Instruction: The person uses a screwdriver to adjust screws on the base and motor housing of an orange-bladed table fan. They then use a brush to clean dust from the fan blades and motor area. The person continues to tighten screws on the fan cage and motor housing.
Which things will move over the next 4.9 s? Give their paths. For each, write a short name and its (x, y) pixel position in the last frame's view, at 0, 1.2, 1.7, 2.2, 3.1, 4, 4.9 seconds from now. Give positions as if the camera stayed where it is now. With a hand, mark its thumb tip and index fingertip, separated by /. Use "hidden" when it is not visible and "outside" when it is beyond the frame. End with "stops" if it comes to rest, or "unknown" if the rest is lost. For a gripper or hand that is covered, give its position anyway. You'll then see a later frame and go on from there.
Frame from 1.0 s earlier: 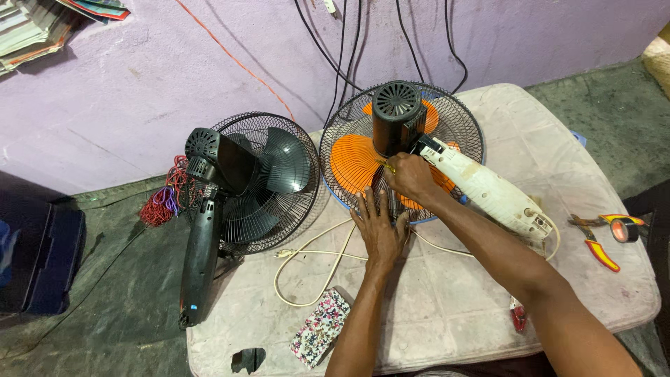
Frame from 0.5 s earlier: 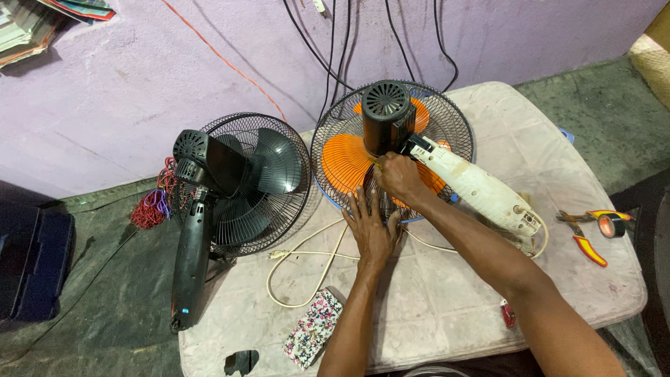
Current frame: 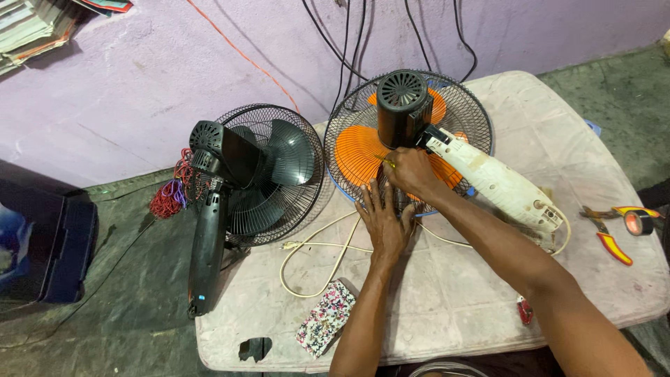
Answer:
yellow screwdriver: (389, 162) (387, 162) (389, 162) (389, 157) (398, 159) (507, 175) (547, 218)
left hand: (412, 205)/(387, 184) (412, 206)/(387, 184) (412, 206)/(386, 184) (411, 205)/(386, 183) (411, 207)/(386, 184) (405, 201)/(380, 179) (360, 183)/(357, 171)
right hand: (386, 164)/(389, 159) (386, 162)/(389, 157) (386, 163)/(388, 157) (393, 158)/(396, 154) (397, 165)/(399, 150) (496, 179)/(501, 176) (532, 198)/(511, 199)

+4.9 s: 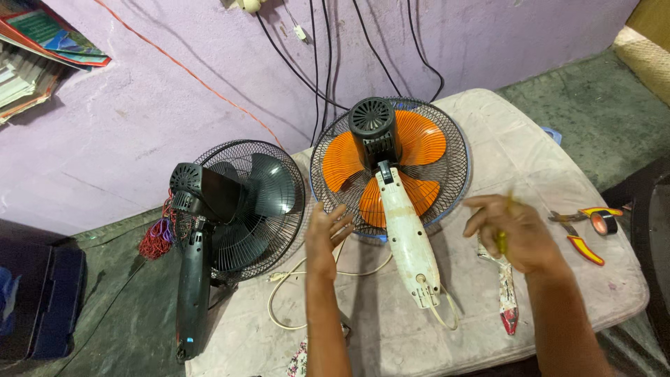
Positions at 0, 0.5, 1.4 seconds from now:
yellow screwdriver: (505, 228) (450, 217) (386, 104)
left hand: (324, 215)/(325, 201) (433, 263)/(395, 227) (428, 267)/(395, 236)
right hand: (488, 211)/(470, 213) (456, 223)/(458, 213) (380, 107)/(383, 95)

